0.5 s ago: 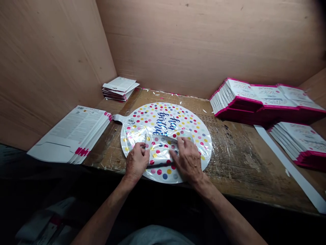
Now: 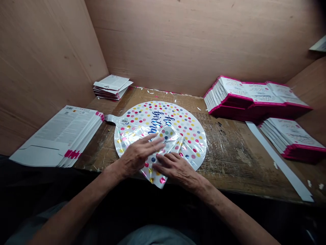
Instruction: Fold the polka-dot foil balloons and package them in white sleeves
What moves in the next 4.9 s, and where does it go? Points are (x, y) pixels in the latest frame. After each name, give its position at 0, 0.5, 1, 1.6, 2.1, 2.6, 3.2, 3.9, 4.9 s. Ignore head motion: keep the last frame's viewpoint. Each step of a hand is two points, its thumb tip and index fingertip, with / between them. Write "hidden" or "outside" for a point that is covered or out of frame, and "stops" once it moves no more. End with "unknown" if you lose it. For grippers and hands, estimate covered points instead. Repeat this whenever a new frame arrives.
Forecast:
polka-dot foil balloon: (162, 155) (160, 142) (162, 147) (161, 161) (168, 160) (161, 168) (152, 165) (159, 159) (142, 174)
white packaging sleeve: (52, 135) (52, 135) (52, 135) (59, 136) (96, 137) (132, 146) (125, 134) (142, 122) (129, 131)
left hand: (147, 151)/(161, 150) (149, 144)/(147, 140) (150, 139)/(141, 134) (81, 140)/(75, 141) (114, 132)/(110, 136) (137, 156)/(135, 152) (130, 149)/(132, 153) (149, 143)/(132, 131) (119, 144)/(154, 135)
right hand: (164, 171)/(154, 167) (171, 136)/(175, 143) (158, 136)/(159, 133) (158, 144)/(166, 150) (166, 145)/(172, 151) (159, 154)/(167, 159) (151, 150)/(157, 144) (168, 141)/(170, 141) (149, 169)/(140, 155)

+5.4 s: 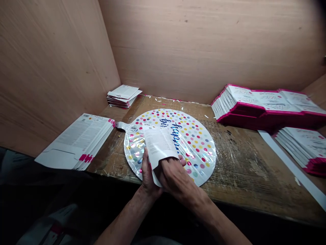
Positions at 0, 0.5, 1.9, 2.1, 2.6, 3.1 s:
white packaging sleeve: (160, 150) (174, 162) (185, 165) (183, 164) (178, 158) (174, 151)
left hand: (148, 149)/(176, 148) (162, 152)/(159, 155) (184, 165)/(184, 155) (182, 184)/(183, 176) (176, 173)/(170, 170) (176, 163)/(171, 160)

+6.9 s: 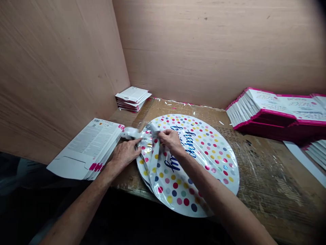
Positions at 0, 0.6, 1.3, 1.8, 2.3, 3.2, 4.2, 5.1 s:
polka-dot foil balloon: (191, 167) (201, 163) (195, 156) (191, 159) (189, 163) (196, 160) (222, 164) (193, 165)
left hand: (139, 147)/(139, 140) (203, 238)/(187, 235) (189, 181)/(180, 159) (171, 116)/(172, 115) (187, 116)/(183, 115) (184, 191)/(178, 206) (206, 162)/(186, 171) (201, 127)/(196, 115)
right hand: (160, 135)/(159, 138) (215, 149)/(222, 155) (188, 111)/(187, 109) (208, 103)/(195, 106) (205, 112)/(198, 110) (180, 105)/(182, 110) (233, 181)/(248, 165) (221, 182)/(207, 161)

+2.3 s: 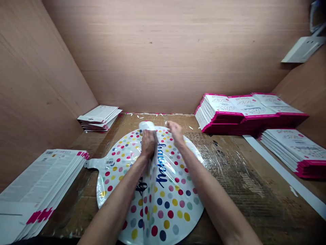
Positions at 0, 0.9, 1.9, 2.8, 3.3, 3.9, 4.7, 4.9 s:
polka-dot foil balloon: (160, 180) (162, 178) (170, 181) (163, 183) (167, 169) (164, 175) (166, 165) (169, 164)
left hand: (152, 131)/(151, 129) (150, 220)/(144, 243) (154, 187)/(139, 201) (167, 139)/(163, 127) (161, 121)/(156, 127) (142, 161)/(156, 151) (145, 154)/(144, 152) (162, 152)/(152, 140)
right hand: (168, 124)/(163, 123) (147, 120)/(151, 124) (195, 195)/(198, 177) (192, 195)/(176, 175) (190, 201)/(175, 178) (191, 193)/(177, 179) (187, 145)/(190, 149) (187, 144)/(190, 147)

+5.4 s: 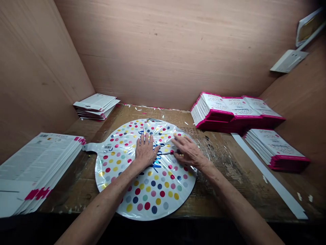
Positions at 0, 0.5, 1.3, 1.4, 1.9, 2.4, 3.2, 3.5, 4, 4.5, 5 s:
polka-dot foil balloon: (165, 155) (167, 168) (146, 175) (143, 167) (140, 163) (149, 164) (145, 173) (135, 183) (154, 191) (175, 186) (152, 206)
white packaging sleeve: (27, 170) (27, 170) (27, 170) (27, 170) (27, 170) (27, 170) (27, 170) (27, 170) (41, 168) (139, 180) (128, 163)
left hand: (158, 146)/(151, 136) (161, 153)/(158, 155) (123, 196)/(132, 181) (124, 182)/(127, 173) (117, 168)/(117, 164) (134, 170)/(136, 167) (134, 157)/(129, 153) (114, 163)/(115, 159) (46, 172)/(51, 173) (144, 156)/(138, 158) (130, 187)/(131, 183)
right hand: (175, 150)/(172, 138) (185, 167)/(182, 158) (160, 173)/(158, 174) (155, 164)/(161, 173) (134, 176)/(131, 171) (160, 162)/(157, 166) (145, 158)/(144, 155) (138, 166)/(142, 172) (148, 170)/(157, 176) (171, 170)/(175, 176) (146, 185)/(154, 192)

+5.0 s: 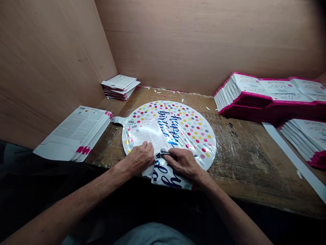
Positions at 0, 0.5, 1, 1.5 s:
polka-dot foil balloon: (171, 172) (166, 164) (167, 150) (170, 159)
white packaging sleeve: (146, 140) (146, 131) (154, 116) (167, 127)
left hand: (151, 156)/(151, 153) (148, 145)/(148, 149) unknown
right hand: (166, 155)/(172, 162) (163, 147)/(168, 140) (173, 131)/(173, 135) (180, 165)/(173, 151)

